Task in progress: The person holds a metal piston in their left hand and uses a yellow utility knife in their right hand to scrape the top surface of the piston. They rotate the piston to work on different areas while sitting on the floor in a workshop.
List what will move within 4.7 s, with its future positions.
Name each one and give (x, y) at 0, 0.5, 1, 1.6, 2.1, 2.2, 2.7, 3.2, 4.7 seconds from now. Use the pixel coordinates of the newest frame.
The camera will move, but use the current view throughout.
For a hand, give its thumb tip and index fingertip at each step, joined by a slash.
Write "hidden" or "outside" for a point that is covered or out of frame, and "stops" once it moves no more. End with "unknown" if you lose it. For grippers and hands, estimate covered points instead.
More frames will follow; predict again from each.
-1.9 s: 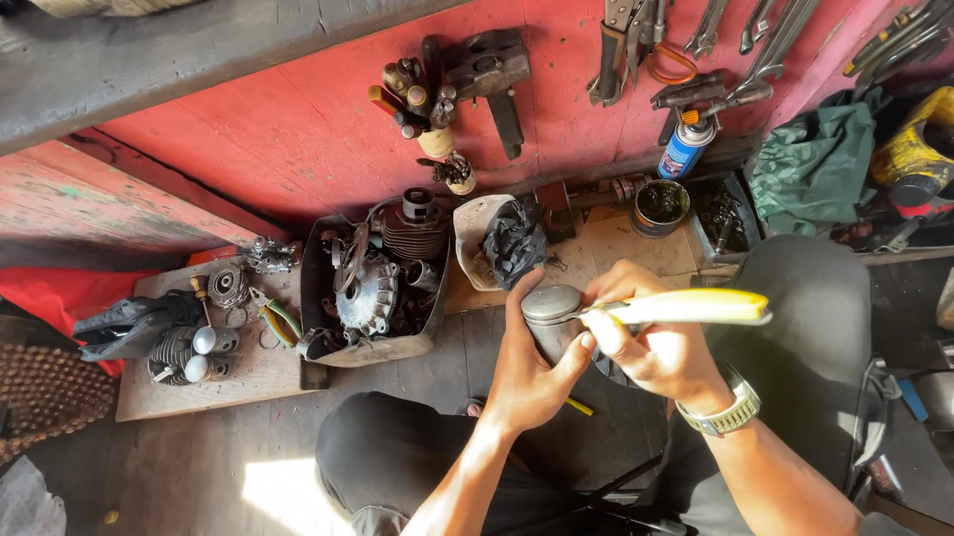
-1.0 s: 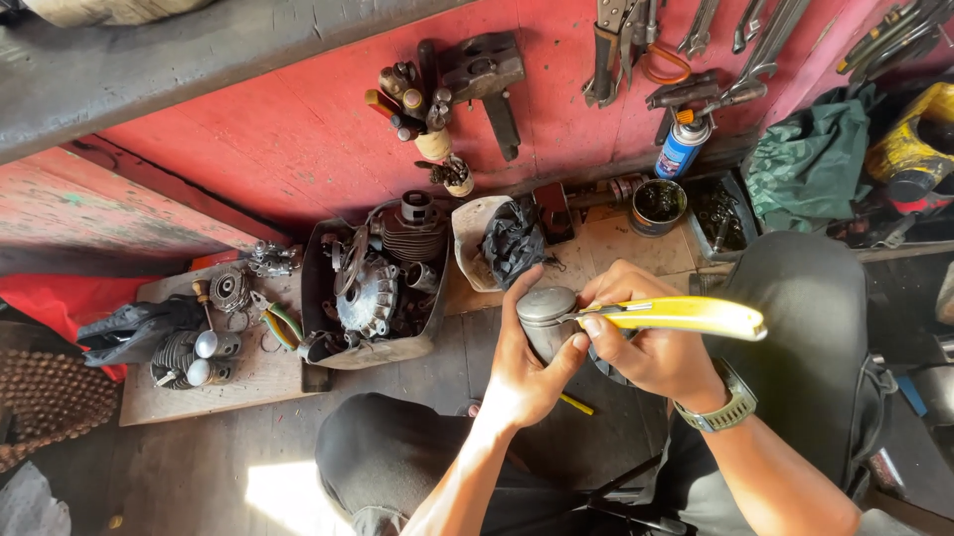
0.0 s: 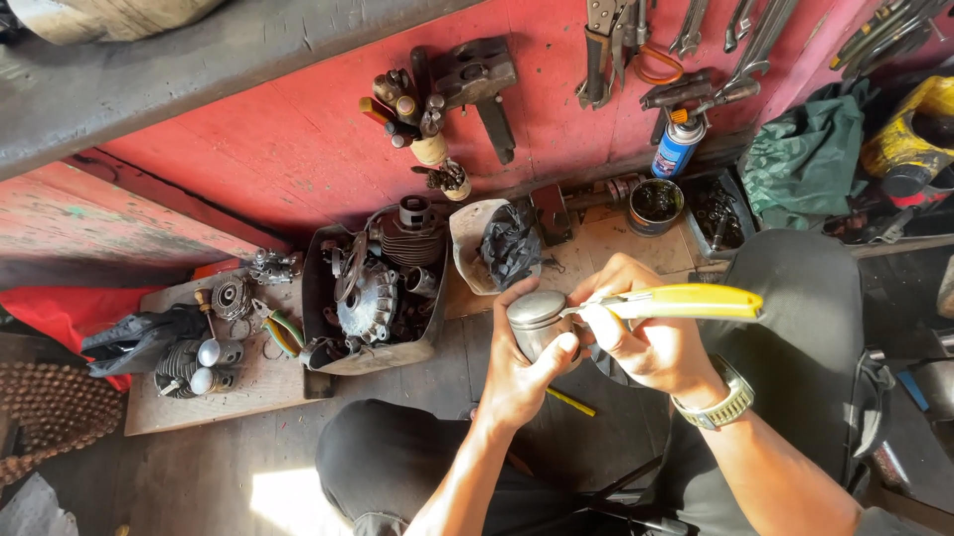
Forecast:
yellow utility knife: (669, 302) (670, 314) (683, 309) (693, 318) (689, 318) (680, 326) (670, 340) (669, 339) (658, 351)
left hand: (576, 344)/(536, 281) (571, 341)/(537, 291) (564, 339)/(541, 287) (563, 355)/(550, 298) (558, 352)/(550, 296) (560, 352)/(551, 295) (556, 345)/(550, 290) stops
right hand: (592, 319)/(596, 324) (585, 322)/(596, 325) (592, 312)/(598, 311) (608, 318)/(598, 315) (605, 316)/(596, 317) (593, 326)/(591, 321) (587, 328)/(588, 318) (588, 327)/(586, 318) (581, 337)/(583, 321)

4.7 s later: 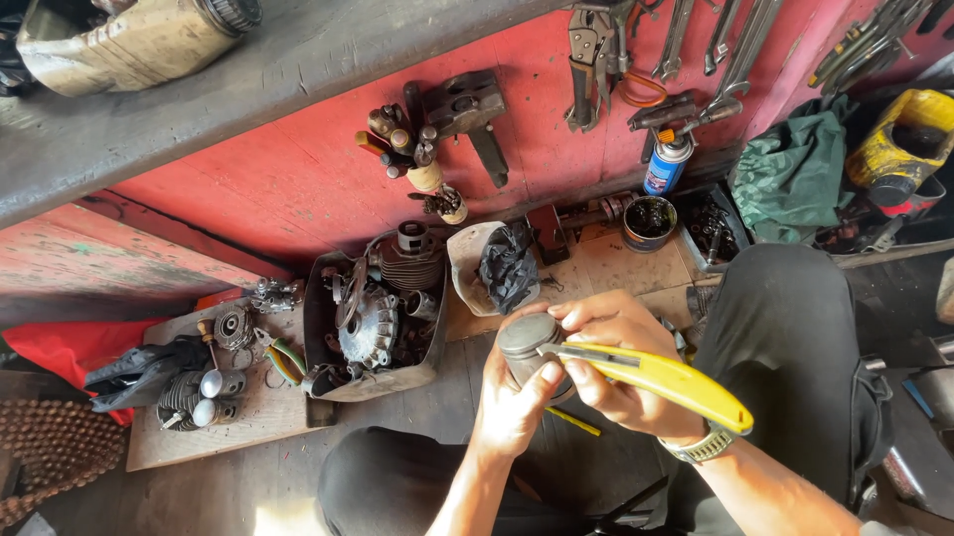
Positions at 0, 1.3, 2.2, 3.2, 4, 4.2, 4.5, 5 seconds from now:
yellow utility knife: (650, 372) (662, 356) (657, 367) (652, 380) (653, 373) (653, 374) (650, 379) (648, 382)
left hand: (556, 369)/(544, 307) (536, 367)/(550, 306) (529, 374)/(552, 310) (522, 374)/(549, 314) (495, 346)/(553, 320) stops
right hand: (574, 361)/(576, 344) (588, 341)/(587, 335) (585, 351)/(583, 337) (577, 363)/(574, 351) (577, 365)/(569, 346) (577, 368)/(566, 350) stops

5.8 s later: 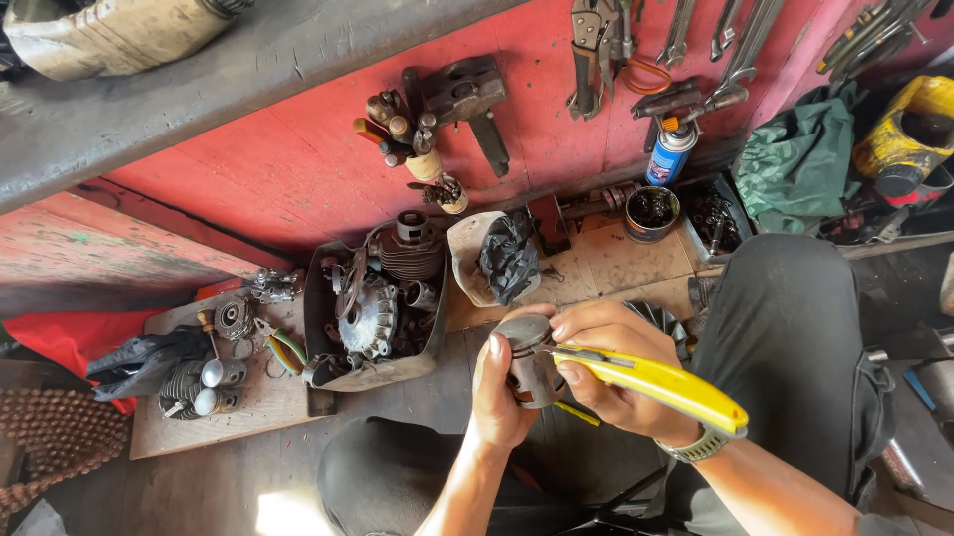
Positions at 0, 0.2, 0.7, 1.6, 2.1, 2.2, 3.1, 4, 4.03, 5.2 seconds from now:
yellow utility knife: (647, 377) (645, 380) (644, 384) (646, 378) (641, 383) (646, 382) (635, 387) (635, 388) (633, 390) (649, 375)
right hand: (571, 367)/(564, 349) (572, 369)/(565, 352) (571, 371)/(564, 354) (572, 359)/(568, 348) (569, 366)/(564, 352) (574, 358)/(569, 347) (567, 373)/(561, 356) (551, 370)/(561, 356) (551, 369)/(561, 355) (564, 356)/(570, 344)

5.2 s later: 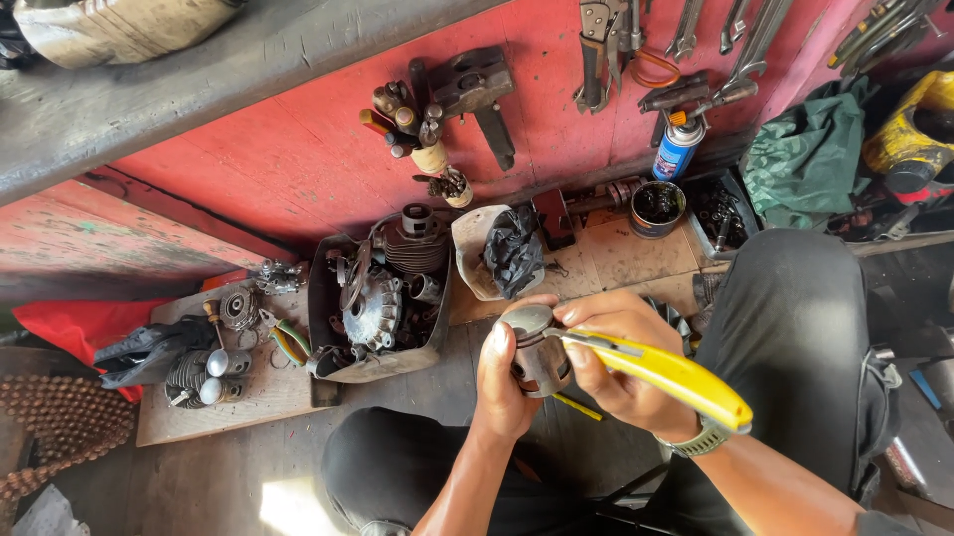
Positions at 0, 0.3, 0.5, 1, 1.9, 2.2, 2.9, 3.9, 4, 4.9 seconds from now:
yellow utility knife: (653, 366) (679, 343) (689, 335) (674, 352) (674, 348) (675, 330) (660, 357) stops
left hand: (503, 326)/(549, 294) (500, 337)/(556, 303) (498, 336)/(565, 306) (493, 335)/(562, 302) (480, 327)/(547, 300) (470, 320)/(545, 291) (476, 322)/(551, 291) stops
right hand: (568, 346)/(574, 335) (598, 343)/(586, 336) (621, 336)/(604, 324) (608, 345)/(607, 314) (599, 345)/(610, 313) (596, 338)/(593, 318) (577, 358)/(579, 328) stops

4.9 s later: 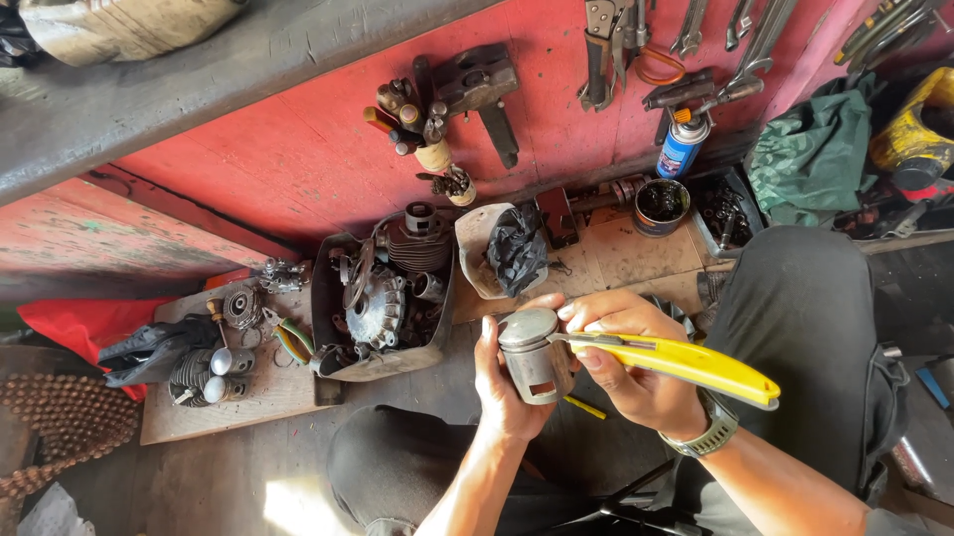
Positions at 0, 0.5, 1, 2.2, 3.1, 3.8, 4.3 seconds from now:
yellow utility knife: (666, 357) (674, 353) (664, 375) (643, 409) stops
right hand: (577, 352)/(582, 320) (587, 354)/(589, 326) (576, 363)/(575, 339) (557, 387)/(581, 352) (569, 368)/(588, 348) (571, 373)/(590, 354) (559, 392)/(577, 359)

